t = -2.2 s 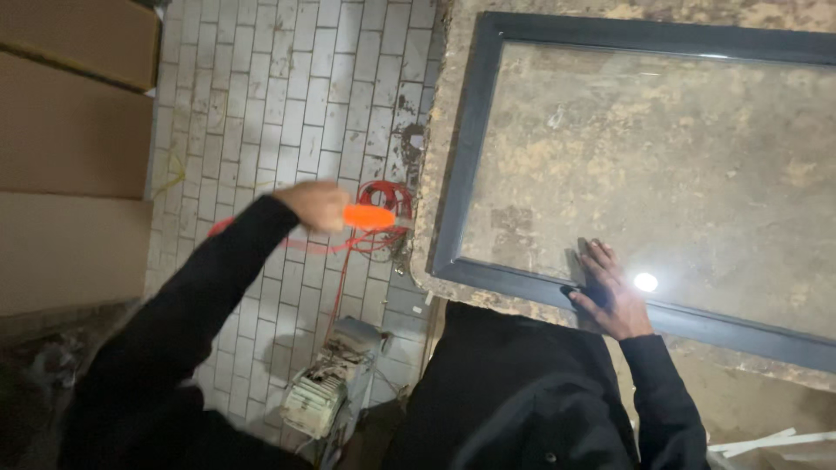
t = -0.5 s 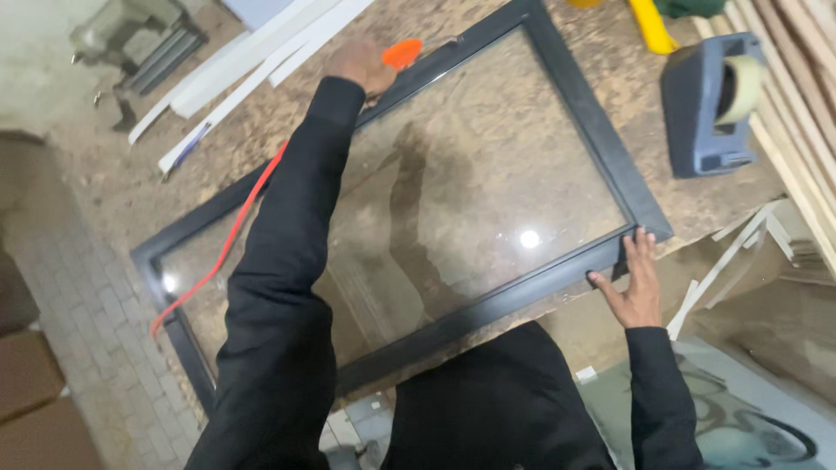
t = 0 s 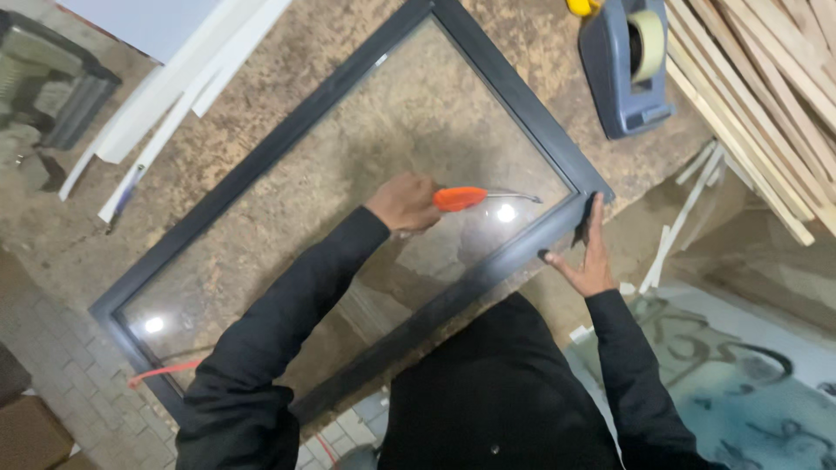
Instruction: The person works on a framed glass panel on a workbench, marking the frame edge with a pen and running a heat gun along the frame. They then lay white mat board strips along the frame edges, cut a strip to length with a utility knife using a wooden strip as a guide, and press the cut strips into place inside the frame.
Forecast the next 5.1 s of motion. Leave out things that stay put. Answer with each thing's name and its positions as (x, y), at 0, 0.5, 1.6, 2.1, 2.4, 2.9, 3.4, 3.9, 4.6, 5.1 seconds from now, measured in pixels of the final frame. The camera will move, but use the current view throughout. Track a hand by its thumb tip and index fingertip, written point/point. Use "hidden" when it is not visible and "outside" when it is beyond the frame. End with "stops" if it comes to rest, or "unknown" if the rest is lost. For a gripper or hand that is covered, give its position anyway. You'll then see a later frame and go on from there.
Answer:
orange air blow gun with red hose: (460, 198) (325, 368) outside (299, 310) (427, 242) (551, 253) (563, 240) (551, 256) (551, 260) (544, 262)
left hand: (432, 200)/(424, 191) (301, 386)/(292, 385) outside (169, 452)/(131, 418) outside (175, 297)/(128, 302) (228, 270)/(184, 259) (375, 146)/(321, 135) (300, 221)/(265, 193) (291, 188)/(247, 190)
right hand: (547, 256)/(596, 200) (512, 299)/(518, 246) (384, 375)/(344, 334) (300, 357)/(288, 310) (421, 287)/(412, 234) (529, 261)/(522, 234) (536, 240)/(538, 216) (522, 270)/(528, 253) (522, 273)/(532, 255) (516, 272)/(528, 251)

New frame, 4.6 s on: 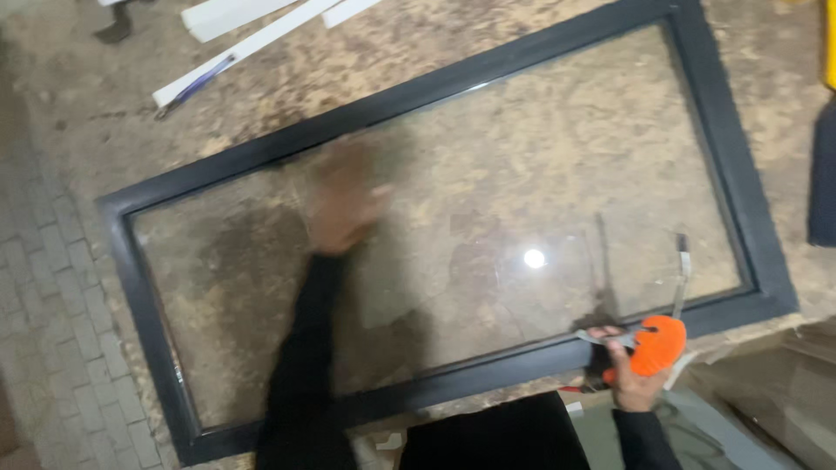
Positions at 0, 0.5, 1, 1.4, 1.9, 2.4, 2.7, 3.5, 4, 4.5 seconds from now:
orange air blow gun with red hose: (657, 345) (644, 343) (664, 341) (660, 339) (694, 348) (682, 348) (683, 350) (684, 343) (693, 339) (710, 323)
left hand: (387, 193)/(366, 146) (392, 151)/(342, 134) (492, 207)/(474, 160) (375, 214)/(334, 190) (469, 261)/(448, 217) (489, 241)/(463, 206) (707, 255)/(702, 200) (521, 285)/(507, 241) (527, 295)/(506, 251) (361, 312)/(316, 293)
right hand: (613, 345)/(632, 330) (603, 342)/(627, 324) (621, 338)/(639, 324) (617, 339)/(641, 321) (647, 346)/(653, 331) (647, 358)/(675, 316) (648, 360)/(671, 318) (646, 356)/(672, 312) (654, 354)/(684, 313) (667, 337)/(699, 298)

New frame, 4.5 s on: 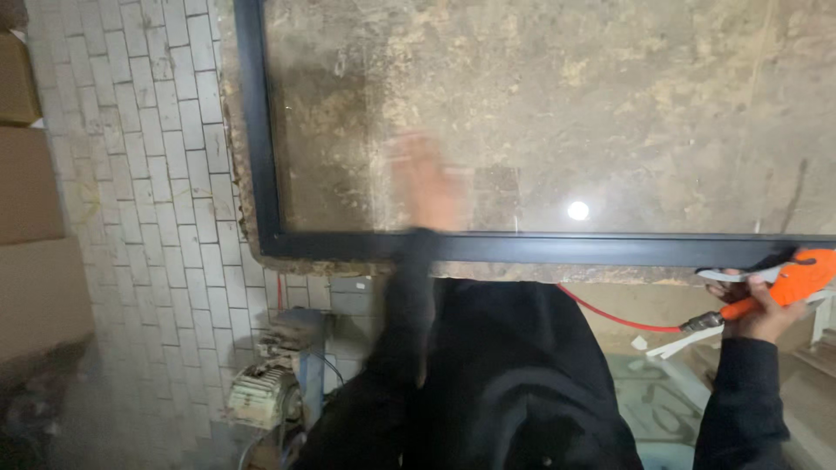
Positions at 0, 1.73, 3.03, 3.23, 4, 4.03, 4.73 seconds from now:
orange air blow gun with red hose: (803, 275) (698, 289) (726, 275) (692, 291) (470, 257) (454, 262) (235, 194)
left hand: (458, 171)/(422, 137) outside (586, 259)/(611, 230) (529, 213)/(530, 199) (426, 349)/(402, 298) (425, 343)/(398, 296) (209, 213)/(205, 205)
right hand: (751, 278)/(800, 252) (676, 285)/(713, 272) (698, 271)/(715, 249) (669, 293)/(672, 269) (450, 278)/(434, 244) (432, 285)/(417, 246) (551, 155)/(537, 133)

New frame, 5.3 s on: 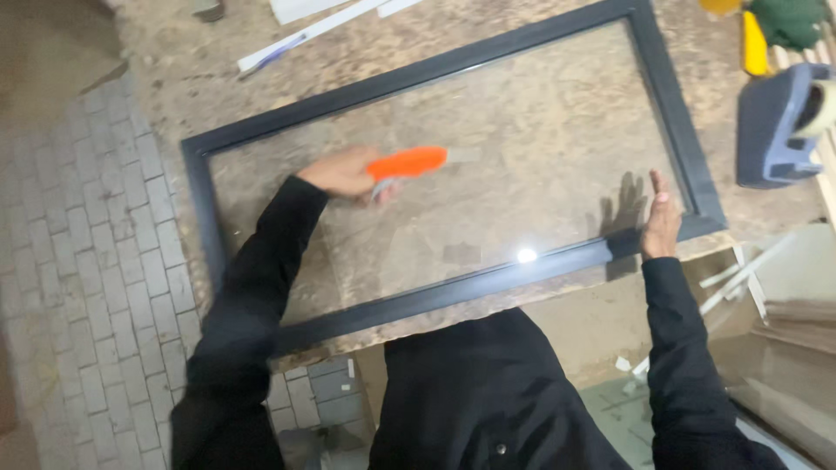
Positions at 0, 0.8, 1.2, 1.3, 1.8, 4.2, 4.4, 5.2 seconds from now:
orange air blow gun with red hose: (409, 162) (280, 216) (500, 111) (534, 67) (399, 223) (211, 57) stops
left hand: (370, 175)/(375, 175) (276, 250)/(288, 249) (476, 128)/(475, 125) (504, 96)/(503, 95) (363, 227)/(379, 216) unknown
right hand: (662, 192)/(653, 171) (622, 182)/(610, 163) (637, 157)/(659, 139) (661, 158)/(688, 141) (657, 224)/(675, 201) outside outside outside

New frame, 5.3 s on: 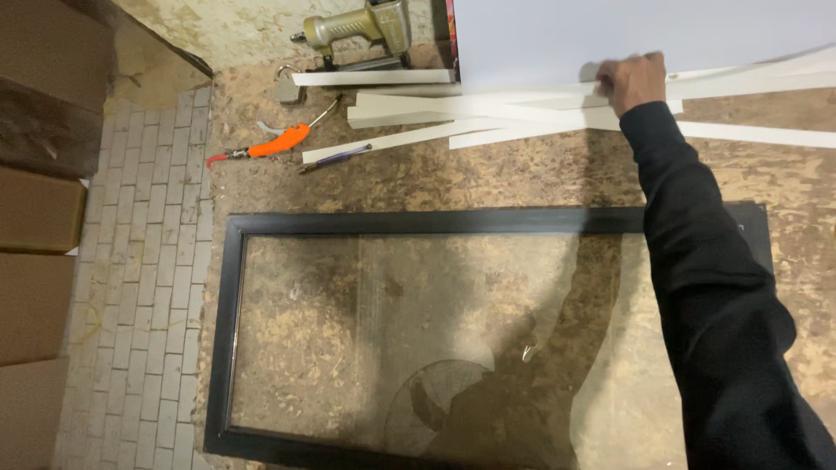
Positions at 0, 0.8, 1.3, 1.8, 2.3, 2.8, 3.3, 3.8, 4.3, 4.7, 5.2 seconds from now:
long white mat board strip: (607, 87) outside outside outside (260, 463) (345, 439) outside (457, 388) (467, 395) (495, 406) (503, 409)
left hand: (347, 443)/(339, 441) outside outside outside outside outside outside (363, 401)/(359, 396) (367, 407)/(365, 417) outside/(430, 427) outside/(434, 435)
right hand: (590, 73)/(592, 72) outside outside outside outside outside outside (574, 450)/(589, 417) outside/(688, 457) outside/(724, 468) outside

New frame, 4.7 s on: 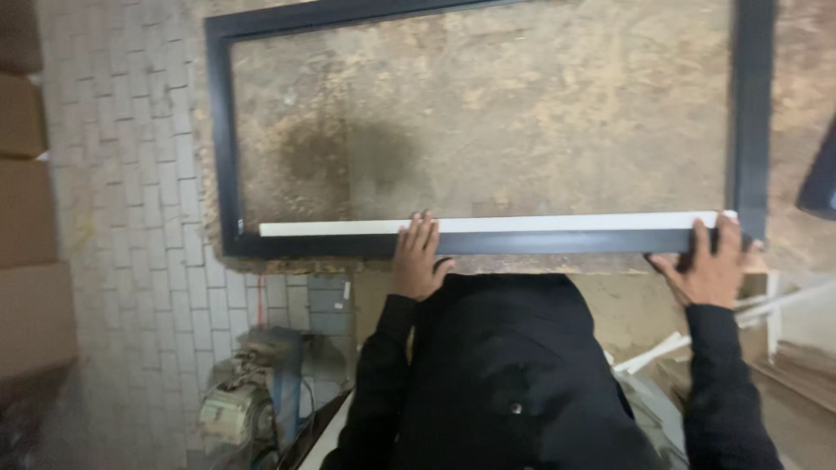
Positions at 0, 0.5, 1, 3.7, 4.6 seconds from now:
long white mat board strip: hidden hidden hidden outside (678, 123)
left hand: (454, 259)/(436, 221) (453, 260)/(440, 229) (456, 265)/(441, 235) (409, 322)/(386, 312) (531, 174)/(541, 136)
right hand: (651, 256)/(702, 225) (669, 258)/(719, 232) (713, 2)/outside outside (782, 119)/(766, 89)

